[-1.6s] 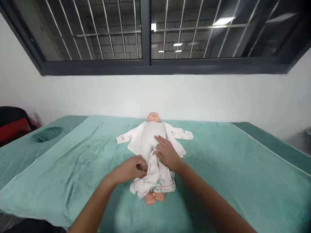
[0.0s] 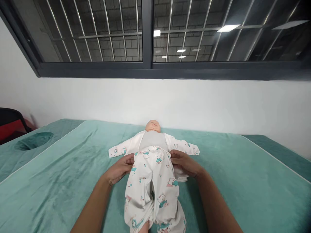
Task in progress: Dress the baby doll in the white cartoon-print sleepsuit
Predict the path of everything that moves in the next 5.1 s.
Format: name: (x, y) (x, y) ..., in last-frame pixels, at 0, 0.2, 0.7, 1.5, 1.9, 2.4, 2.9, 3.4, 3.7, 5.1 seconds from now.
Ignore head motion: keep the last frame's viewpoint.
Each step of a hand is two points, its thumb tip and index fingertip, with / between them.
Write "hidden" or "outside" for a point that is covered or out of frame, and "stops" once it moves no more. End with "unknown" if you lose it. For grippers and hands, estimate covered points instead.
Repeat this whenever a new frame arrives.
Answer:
white cartoon-print pants: (153, 184) (152, 186) (147, 186) (149, 187) (149, 188) (157, 189) (156, 190) (155, 189) (155, 190) (152, 179)
left hand: (138, 169)/(137, 165) (138, 166)/(137, 163) (136, 159)/(130, 161) (136, 155)/(138, 156) (140, 161)/(141, 161) (122, 149)/(122, 155) (143, 168)/(140, 168) (138, 158)/(140, 160) (134, 155)/(131, 163) (141, 141)/(139, 146)
right hand: (170, 160)/(171, 160) (169, 160)/(169, 158) (167, 158)/(170, 157) (166, 152)/(165, 154) (167, 150)/(168, 156) (174, 146)/(174, 151) (170, 148)/(170, 154) (167, 149)/(169, 155) (167, 150)/(173, 158) (162, 144)/(167, 149)

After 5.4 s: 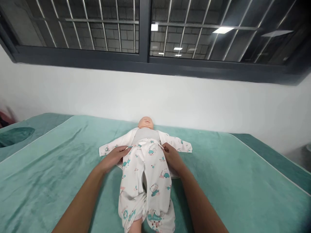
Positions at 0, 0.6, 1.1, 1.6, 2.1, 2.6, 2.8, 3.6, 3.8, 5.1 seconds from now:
white cartoon-print pants: (147, 179) (146, 179) (145, 181) (145, 182) (145, 186) (146, 187) (146, 184) (144, 178) (146, 179) (148, 172)
left hand: (132, 150)/(128, 156) (132, 151)/(129, 152) (130, 151)/(131, 148) (134, 149)/(132, 151) (126, 163)/(121, 168) (128, 162)/(130, 159) (126, 159)/(129, 157) (129, 144)/(127, 148) (130, 143)/(128, 144) (132, 143)/(128, 149)
right hand: (161, 148)/(165, 153) (160, 151)/(164, 151) (161, 153)/(163, 150) (162, 144)/(162, 148) (162, 156)/(171, 162) (162, 154)/(161, 155) (162, 149)/(159, 148) (158, 142)/(158, 150) (158, 142)/(158, 150) (159, 142)/(162, 148)

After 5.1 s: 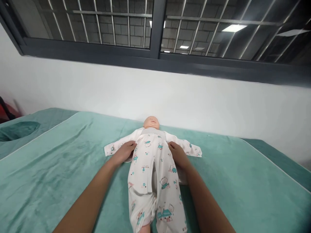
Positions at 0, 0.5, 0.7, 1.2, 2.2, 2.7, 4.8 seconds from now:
white cartoon-print pants: (155, 177) (154, 175) (154, 176) (152, 172) (148, 174) stops
left hand: (138, 145)/(134, 150) (138, 155)/(142, 151) (139, 155)/(143, 148) (138, 145)/(138, 145) (133, 136)/(134, 138) (135, 145)/(136, 147) (139, 155)/(143, 151)
right hand: (166, 145)/(169, 151) (168, 151)/(168, 152) (168, 150)/(168, 151) (163, 145)/(162, 145) (164, 143)/(160, 140) (164, 141)/(164, 144) unknown

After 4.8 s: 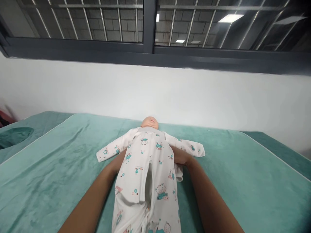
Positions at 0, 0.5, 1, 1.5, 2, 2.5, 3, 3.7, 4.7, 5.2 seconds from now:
white cartoon-print pants: (148, 177) (149, 174) (146, 172) (148, 171) (147, 168) (150, 167) (147, 168) (149, 169) (150, 166) (153, 164)
baby doll: (150, 145) (150, 143) (149, 142) (150, 141) (148, 139) (148, 139) (148, 139) (148, 139) (149, 137) (149, 137)
left hand: (138, 156)/(142, 151) (139, 151)/(142, 146) (133, 146)/(135, 139) (133, 138)/(135, 134) (135, 132)/(136, 135) (132, 129)/(133, 132) (138, 131)/(137, 135) (134, 132)/(135, 131) (133, 142)/(136, 141) (142, 143)/(144, 142)

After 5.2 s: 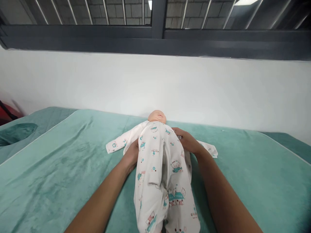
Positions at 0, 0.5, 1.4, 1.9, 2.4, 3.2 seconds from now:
white cartoon-print pants: (162, 170) (156, 174) (149, 216) outside hidden outside
baby doll: (157, 138) (154, 139) (157, 146) stops
white cartoon-print top: (159, 137) (156, 138) (153, 151) stops
left hand: (150, 145)/(152, 144) (143, 141)/(144, 143) outside outside outside outside
right hand: (172, 140)/(168, 140) (170, 141)/(171, 142) (152, 232)/outside outside outside outside

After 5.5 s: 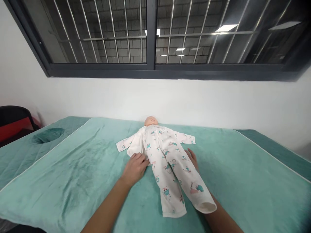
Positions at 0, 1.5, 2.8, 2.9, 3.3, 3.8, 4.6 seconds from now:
white cartoon-print pants: (170, 163) (170, 163) (161, 164) (161, 164) (161, 166) (158, 168) (158, 168)
left hand: (145, 162)/(148, 165) (132, 151)/(126, 146) (151, 176)/(143, 156) (150, 178)/(143, 160) (157, 180)/(153, 163) (136, 145)/(132, 142) (140, 135)/(142, 134)
right hand: (176, 159)/(173, 155) (188, 145)/(188, 143) (171, 164)/(172, 149) (172, 165)/(171, 150) (176, 158)/(173, 152) (174, 153)/(174, 148) (160, 146)/(159, 150)

